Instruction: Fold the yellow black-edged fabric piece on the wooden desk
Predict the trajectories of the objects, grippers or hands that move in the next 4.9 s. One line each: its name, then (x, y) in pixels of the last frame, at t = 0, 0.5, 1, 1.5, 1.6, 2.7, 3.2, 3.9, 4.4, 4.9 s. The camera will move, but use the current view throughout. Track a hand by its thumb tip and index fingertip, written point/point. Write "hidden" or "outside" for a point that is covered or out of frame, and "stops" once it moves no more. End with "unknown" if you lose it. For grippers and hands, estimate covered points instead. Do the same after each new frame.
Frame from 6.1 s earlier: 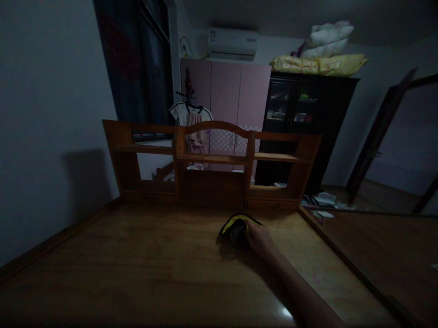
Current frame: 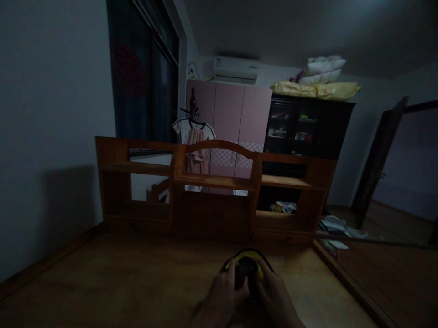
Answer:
yellow black-edged cloth: (249, 258) (241, 260) (242, 262) (251, 266) (253, 266) (262, 271) (261, 265) (263, 269) (259, 268) (265, 285)
black computer mouse: (245, 272) (244, 276) (242, 281) (243, 281) (245, 282) (256, 280) (260, 281) (256, 284) (254, 286) (251, 285)
left hand: (244, 280)/(241, 264) (243, 284)/(238, 266) (242, 287)/(237, 269) (245, 290)/(238, 274) (245, 289)/(237, 275) (255, 301)/(258, 274) (256, 303)/(259, 275) (262, 317)/(255, 266) (262, 317)/(256, 269) (258, 311)/(249, 269)
right hand: (259, 281)/(251, 260) (260, 284)/(246, 257) (256, 283)/(247, 263) (257, 283)/(249, 267) (257, 283)/(249, 267) (265, 277)/(258, 275) (268, 277)/(262, 261) (270, 280)/(263, 262) (270, 283)/(261, 262) (259, 276)/(255, 275)

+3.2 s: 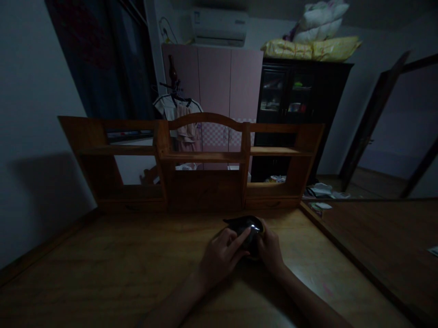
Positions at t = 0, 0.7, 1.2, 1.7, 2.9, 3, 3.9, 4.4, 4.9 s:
yellow black-edged cloth: (250, 224) (253, 228) (249, 227) (254, 239) (253, 237) (253, 238) (251, 248) (251, 238) (252, 245)
black computer mouse: (249, 236) (246, 239) (245, 240) (241, 240) (242, 247) stops
left hand: (246, 252)/(248, 231) (251, 261)/(244, 225) (251, 261)/(245, 227) (247, 257)/(238, 227) (250, 260)/(245, 230) (250, 260)/(245, 230) (245, 257)/(244, 228) (246, 257)/(245, 228) (250, 259)/(243, 227)
right hand: (257, 233)/(252, 221) (259, 235)/(252, 222) (259, 237)/(251, 222) (249, 232)/(245, 233) (248, 238)/(245, 229) (248, 238)/(245, 229) (244, 240)/(238, 228) (250, 239)/(242, 226) (245, 236)/(240, 232)

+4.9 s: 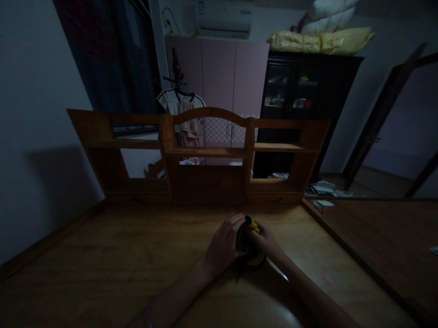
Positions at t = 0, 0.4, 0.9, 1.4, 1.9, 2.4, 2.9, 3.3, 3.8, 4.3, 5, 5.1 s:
yellow black-edged cloth: (255, 237) (254, 231) (254, 231) (253, 231) (252, 229) (253, 231) (253, 230) (253, 230) (253, 229) (250, 231) (247, 226) (248, 226)
left hand: (252, 250)/(246, 220) (252, 253)/(250, 222) (245, 246)/(254, 226) (244, 246)/(251, 225) (246, 249)/(249, 221) (246, 250)/(250, 224) (247, 251)/(245, 222) (248, 251)/(245, 220) (247, 250)/(244, 219) (244, 245)/(244, 220) stops

